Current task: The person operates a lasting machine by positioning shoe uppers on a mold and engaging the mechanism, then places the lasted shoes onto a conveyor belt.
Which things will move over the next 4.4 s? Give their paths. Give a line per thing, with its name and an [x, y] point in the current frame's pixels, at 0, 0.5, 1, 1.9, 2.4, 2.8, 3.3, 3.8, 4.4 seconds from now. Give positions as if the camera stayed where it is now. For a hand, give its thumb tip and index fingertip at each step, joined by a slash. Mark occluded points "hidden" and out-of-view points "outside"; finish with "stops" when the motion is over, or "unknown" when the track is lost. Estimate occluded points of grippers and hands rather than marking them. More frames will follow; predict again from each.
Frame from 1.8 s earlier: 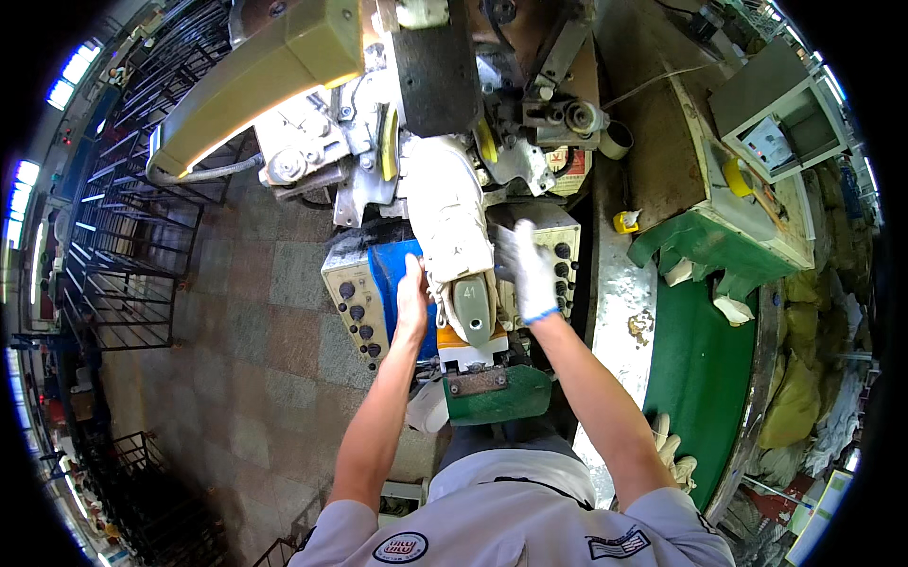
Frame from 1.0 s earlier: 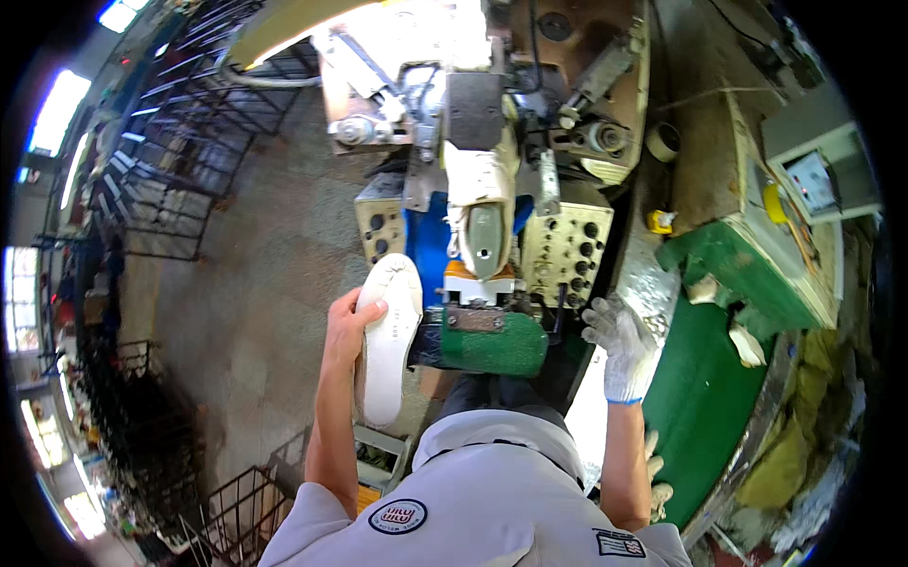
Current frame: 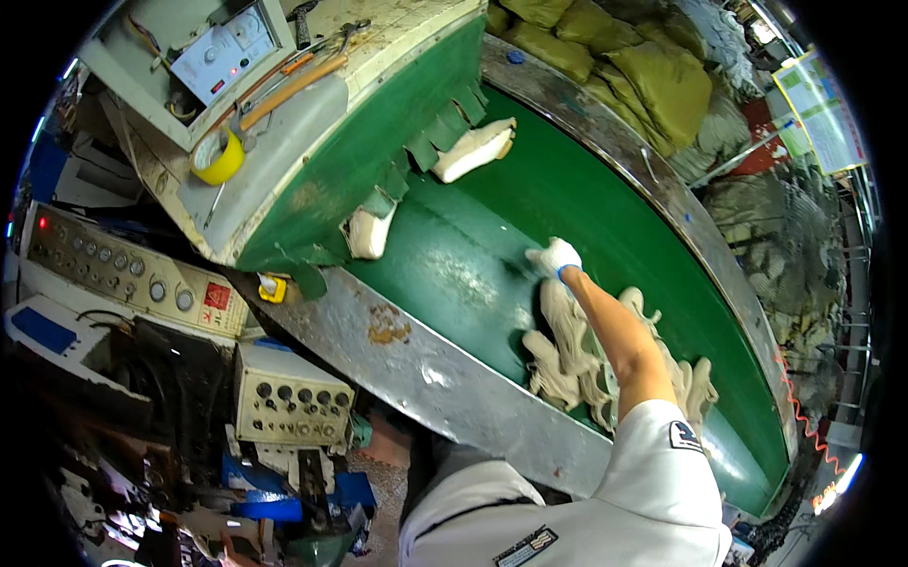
beige sneaker on a last: [214, 531] [214, 531] [214, 531] hidden hidden hidden [321, 481] [326, 548] [543, 338]
beige sneaker on a last: [474, 150] [472, 154] [313, 447] [188, 557] [192, 551] [199, 547] [206, 556] [206, 556] [223, 538]
left hand: [223, 529]/[220, 528] [232, 532]/[226, 532] [264, 554]/[253, 549] [207, 525]/[199, 516] [215, 519]/[215, 501] [222, 516]/[224, 496] [334, 500]/[322, 504] outside [236, 539]/[229, 540]
right hand: [525, 252]/[548, 249] [452, 160]/[463, 158] [359, 393]/[336, 407] [197, 497]/[197, 491] [206, 488]/[216, 490] [208, 479]/[222, 481] [284, 462]/[290, 448] outside/[248, 557] [456, 279]/[479, 266]

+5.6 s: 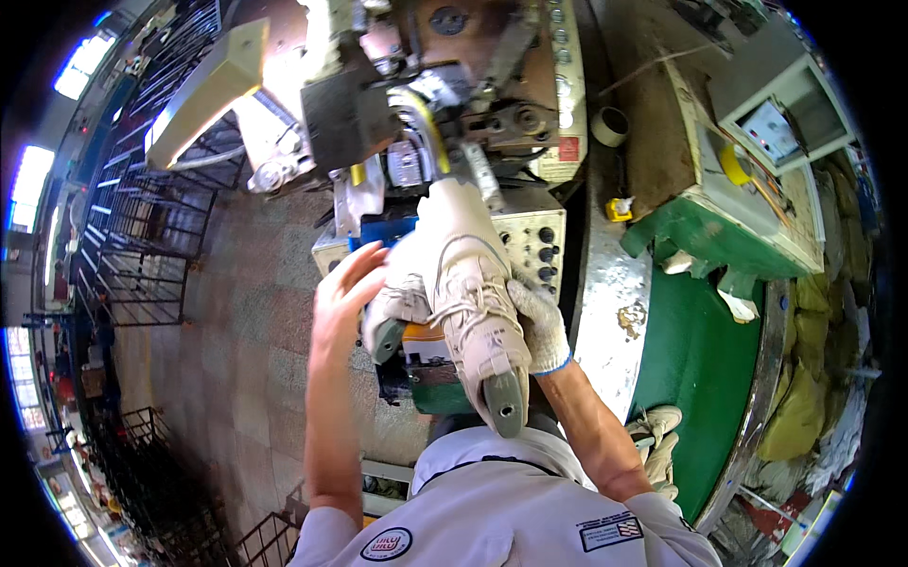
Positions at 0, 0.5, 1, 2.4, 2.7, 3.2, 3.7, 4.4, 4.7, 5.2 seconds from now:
beige sneaker on a last: [397, 295] hidden hidden [372, 375] [554, 359] [657, 453] [665, 455] hidden hidden hidden
beige sneaker on a last: [475, 301] [412, 226] [413, 225] [415, 233] [415, 233] [415, 233] [415, 233] [415, 233] hidden hidden
beige sneaker on a last: [738, 305] [738, 305] [738, 305] [738, 305] [738, 305] [738, 305] [730, 318] [616, 342] [488, 302] [403, 216]
left hand: [383, 274]/[377, 243] [363, 196]/[350, 183] [381, 218]/[408, 214] [333, 432]/[363, 381] [412, 348]/[420, 349] [359, 235]/[339, 227] [388, 205]/[367, 196] [396, 292]/[395, 289] [430, 268]/[429, 259] [371, 212]/[356, 196]
right hand: [513, 284]/[488, 260] [442, 197]/[431, 188] [444, 194]/[429, 201] [516, 350]/[482, 309] [615, 328]/[588, 309] [688, 411]/[687, 424] [723, 300]/[719, 329] [624, 338]/[599, 326] [518, 277]/[495, 266] [440, 187]/[425, 189]

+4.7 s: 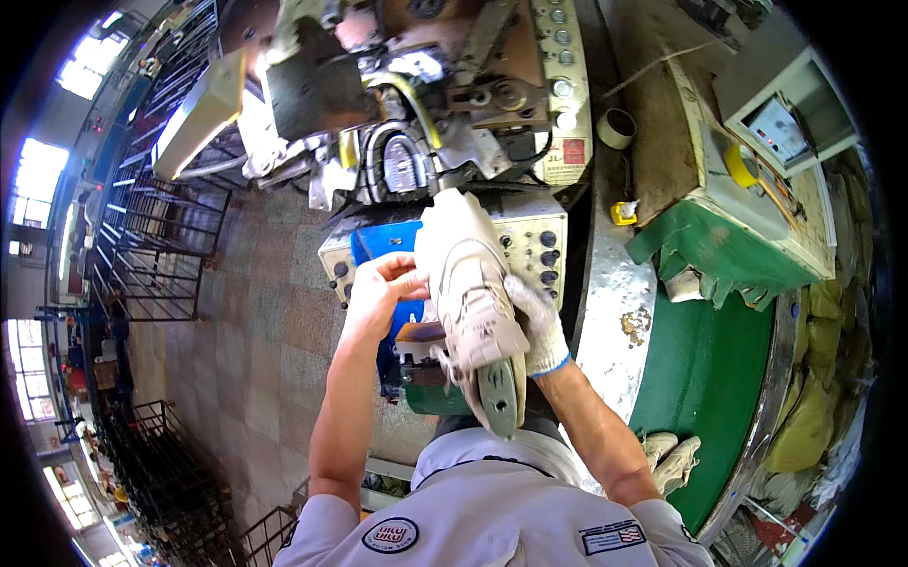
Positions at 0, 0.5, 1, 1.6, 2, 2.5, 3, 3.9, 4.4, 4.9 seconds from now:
beige sneaker on a last: hidden hidden hidden hidden hidden [353, 369] [637, 407] [643, 419] stops
beige sneaker on a last: [472, 305] [396, 221] [402, 222] [407, 241] [407, 241] [407, 241] [407, 241] [395, 220] [402, 308] hidden
beige sneaker on a last: [684, 286] [684, 286] [684, 286] [684, 286] [684, 286] [684, 286] [684, 286] [610, 348] [436, 278] [402, 226]
left hand: [424, 270]/[425, 261] [370, 215]/[358, 199] [388, 223]/[411, 221] [434, 306]/[422, 293] [440, 337]/[435, 322] [330, 402]/[336, 384] [353, 284]/[349, 273] [398, 262]/[378, 246] [390, 233]/[397, 222] [365, 198]/[362, 189]
right hand: [509, 282]/[489, 270] [436, 192]/[423, 193] [440, 197]/[425, 210] [546, 260]/[520, 254] [566, 307]/[558, 302] [512, 337]/[481, 305] [663, 362]/[651, 372] [622, 355]/[603, 338] [473, 262]/[461, 245] [433, 201]/[427, 193]

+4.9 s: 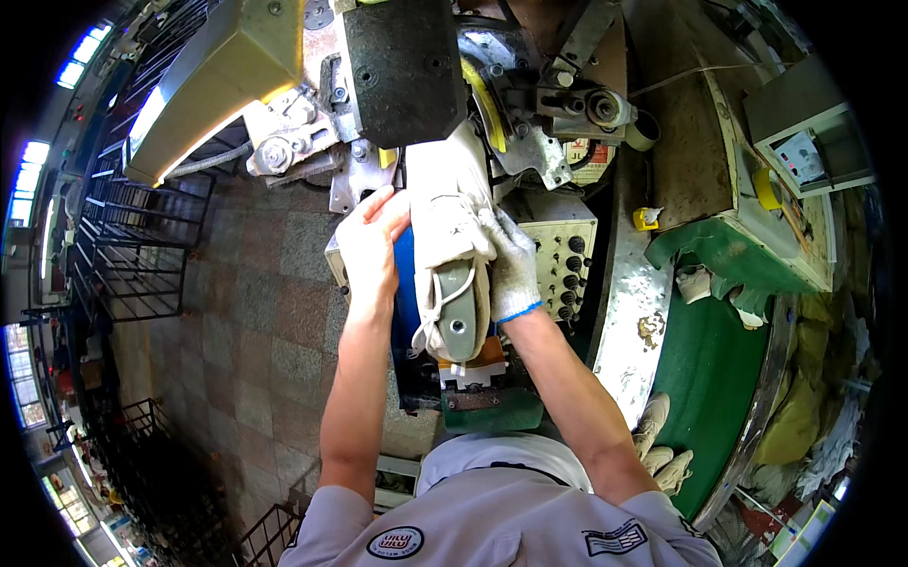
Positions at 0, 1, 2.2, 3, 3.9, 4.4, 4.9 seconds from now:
beige sneaker on a last: hidden hidden [620, 401] [649, 437] stops
beige sneaker on a last: [453, 241] [449, 246] [449, 246] [416, 268] [427, 360] [427, 360] [410, 368]
beige sneaker on a last: [694, 283] [694, 283] [694, 283] [690, 324] [487, 292] [455, 232] [457, 240]
left hand: [399, 202]/[391, 188] [430, 276]/[425, 260] [434, 310]/[410, 281] [408, 283]/[384, 264] [433, 241]/[433, 227] [414, 220]/[411, 210] [417, 230]/[448, 226]
right hand: [488, 212]/[474, 200] [543, 248]/[526, 231] [679, 381]/[660, 373] [695, 338]/[678, 322] [523, 269]/[503, 241] [490, 208]/[480, 194] [488, 210]/[472, 220]

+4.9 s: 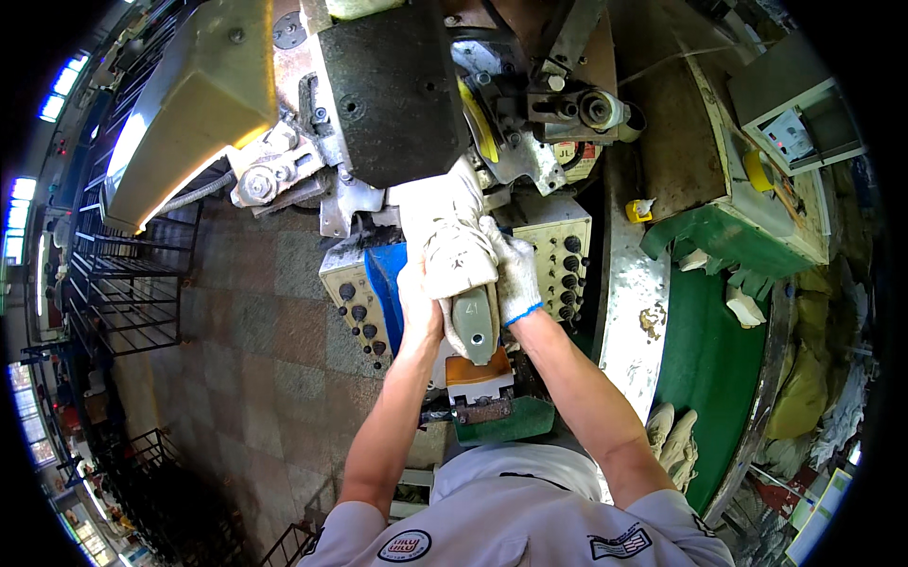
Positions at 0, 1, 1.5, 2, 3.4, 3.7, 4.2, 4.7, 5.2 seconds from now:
beige sneaker on a last: [417, 386] [387, 401] [668, 394] [682, 426] stops
beige sneaker on a last: [454, 255] [439, 377] stops
beige sneaker on a last: [745, 308] [745, 308] [745, 308] [745, 308] [478, 292] [452, 253] [451, 255] [467, 255] [453, 250]
left hand: [412, 247]/[443, 239] [379, 430]/[366, 398] [390, 328]/[372, 303] [386, 267]/[363, 255] [422, 265]/[412, 244] [402, 240]/[384, 222] [411, 249]/[442, 244] [421, 250]/[453, 242] [415, 249]/[447, 246]
right hand: [483, 221]/[466, 232] [610, 354]/[587, 329] [701, 373]/[686, 355] [717, 335]/[718, 349] [519, 275]/[500, 263] [490, 225]/[471, 218] [485, 227]/[465, 229] [500, 219]/[482, 233] [491, 232]/[473, 233]

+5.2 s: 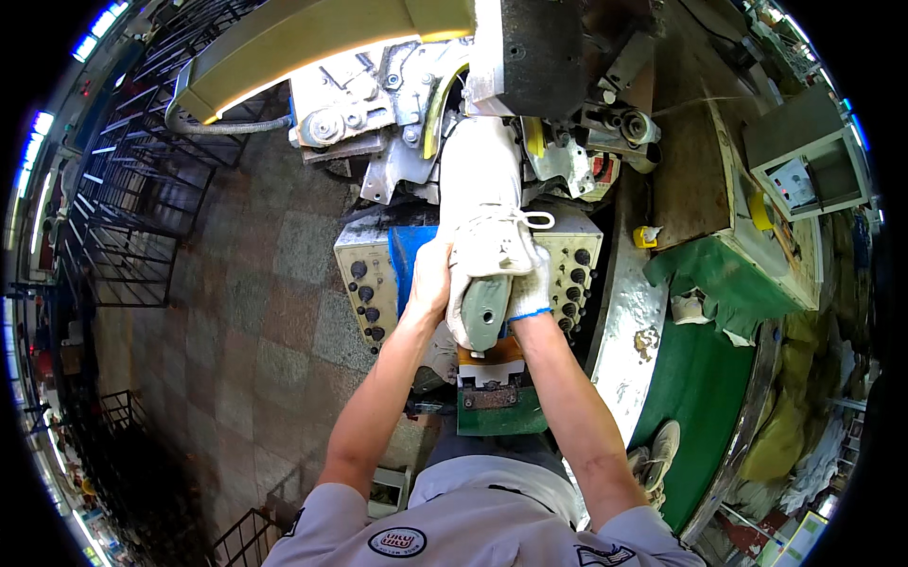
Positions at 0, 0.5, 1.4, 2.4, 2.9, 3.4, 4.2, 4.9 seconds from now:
beige sneaker on a last: [459, 349] [459, 349] [459, 349] [534, 414] [678, 429] [660, 443] stops
beige sneaker on a last: [484, 234] [486, 230] [495, 235] [495, 235] [479, 260] [495, 249] [470, 326] hidden
beige sneaker on a last: [690, 306] [690, 306] [690, 306] [690, 306] [690, 306] [693, 340] [549, 316] [478, 240]
left hand: [446, 228]/[475, 233] [443, 226]/[474, 231] [458, 342]/[431, 310] [487, 444]/[486, 393] [464, 277]/[433, 253] [490, 278]/[460, 250] [486, 268]/[482, 242] [431, 213]/[442, 215]
right hand: [518, 226]/[499, 226] [517, 221]/[497, 222] [599, 272]/[568, 268] [626, 367]/[570, 331] [675, 385]/[680, 392] [684, 334]/[675, 332] [570, 300]/[546, 280] [508, 217]/[495, 206]

